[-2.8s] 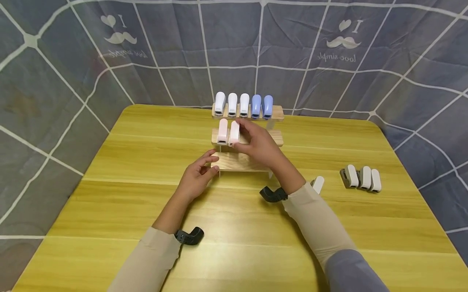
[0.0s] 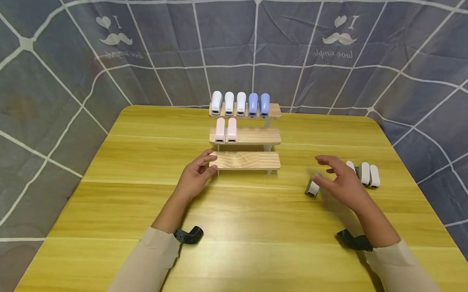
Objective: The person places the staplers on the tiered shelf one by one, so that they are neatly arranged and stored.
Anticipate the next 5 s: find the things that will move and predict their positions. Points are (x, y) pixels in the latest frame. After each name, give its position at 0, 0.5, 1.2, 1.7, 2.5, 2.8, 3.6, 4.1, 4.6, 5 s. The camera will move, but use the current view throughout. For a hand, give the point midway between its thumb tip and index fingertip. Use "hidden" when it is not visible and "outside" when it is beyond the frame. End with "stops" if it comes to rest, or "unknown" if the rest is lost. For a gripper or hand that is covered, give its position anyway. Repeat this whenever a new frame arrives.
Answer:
pale green mini stapler: (313, 187) (315, 185) (314, 185) (306, 175) (271, 147) (259, 139) (244, 133) stops
right hand: (312, 168) (314, 183) (311, 184) (304, 175) (270, 146) (258, 137) (242, 132) stops

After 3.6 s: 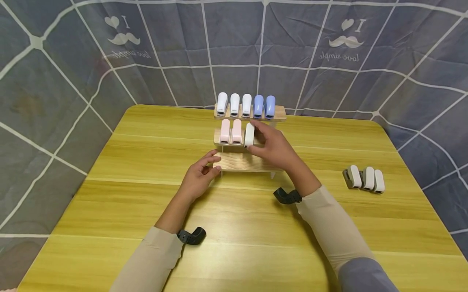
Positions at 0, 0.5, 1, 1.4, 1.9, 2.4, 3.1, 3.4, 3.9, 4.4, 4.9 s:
right hand: (246, 133) (248, 132) (248, 132) (248, 131) (248, 131) (248, 132) (286, 147) (326, 162) (361, 170) (354, 175) (352, 177)

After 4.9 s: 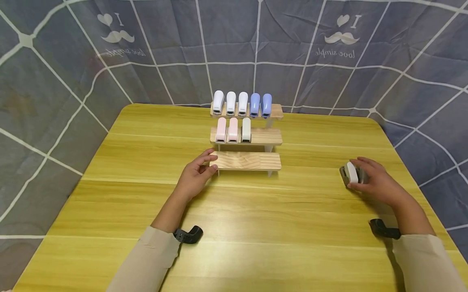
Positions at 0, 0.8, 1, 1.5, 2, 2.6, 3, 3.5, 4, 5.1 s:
pale green mini stapler: (350, 174) (346, 172) (346, 172) (350, 162) (323, 155) (290, 147) (270, 138) (260, 134) (258, 131) (259, 130)
right hand: (349, 174) (344, 172) (344, 172) (347, 161) (320, 154) (287, 146) (267, 137) (257, 133) stops

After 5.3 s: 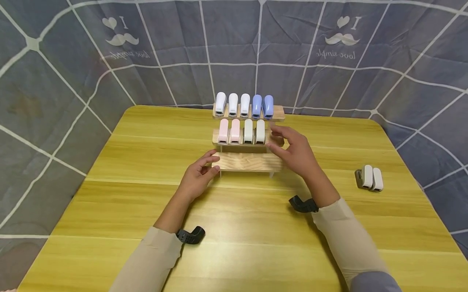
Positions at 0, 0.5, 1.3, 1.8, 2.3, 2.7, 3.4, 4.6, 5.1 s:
pale green mini stapler: (366, 177) (366, 177) (366, 177) (366, 175) (364, 176) (363, 169) (319, 149) (276, 133) (272, 131)
right hand: (267, 136) (325, 155) (375, 176) (367, 177) (363, 176) (361, 168) (316, 148) (272, 134) (267, 131)

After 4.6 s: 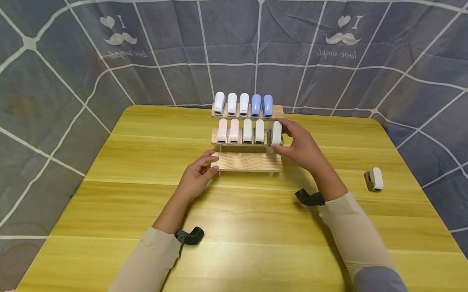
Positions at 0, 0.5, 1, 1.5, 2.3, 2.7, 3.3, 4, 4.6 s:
right hand: (271, 134) (267, 131) (267, 132) (268, 132) (267, 132) (268, 131) (321, 147) (387, 174) (374, 178)

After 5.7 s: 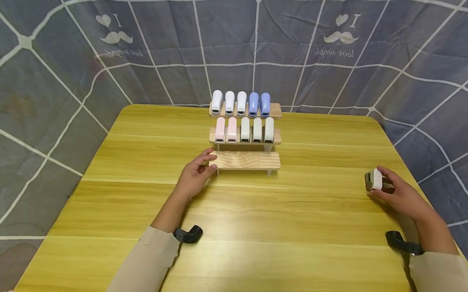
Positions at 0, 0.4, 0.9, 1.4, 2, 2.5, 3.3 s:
pale green mini stapler: (375, 180) (373, 179) (339, 157) (298, 136) (281, 131) stops
right hand: (372, 180) (371, 177) (337, 155) (297, 133) (276, 130) stops

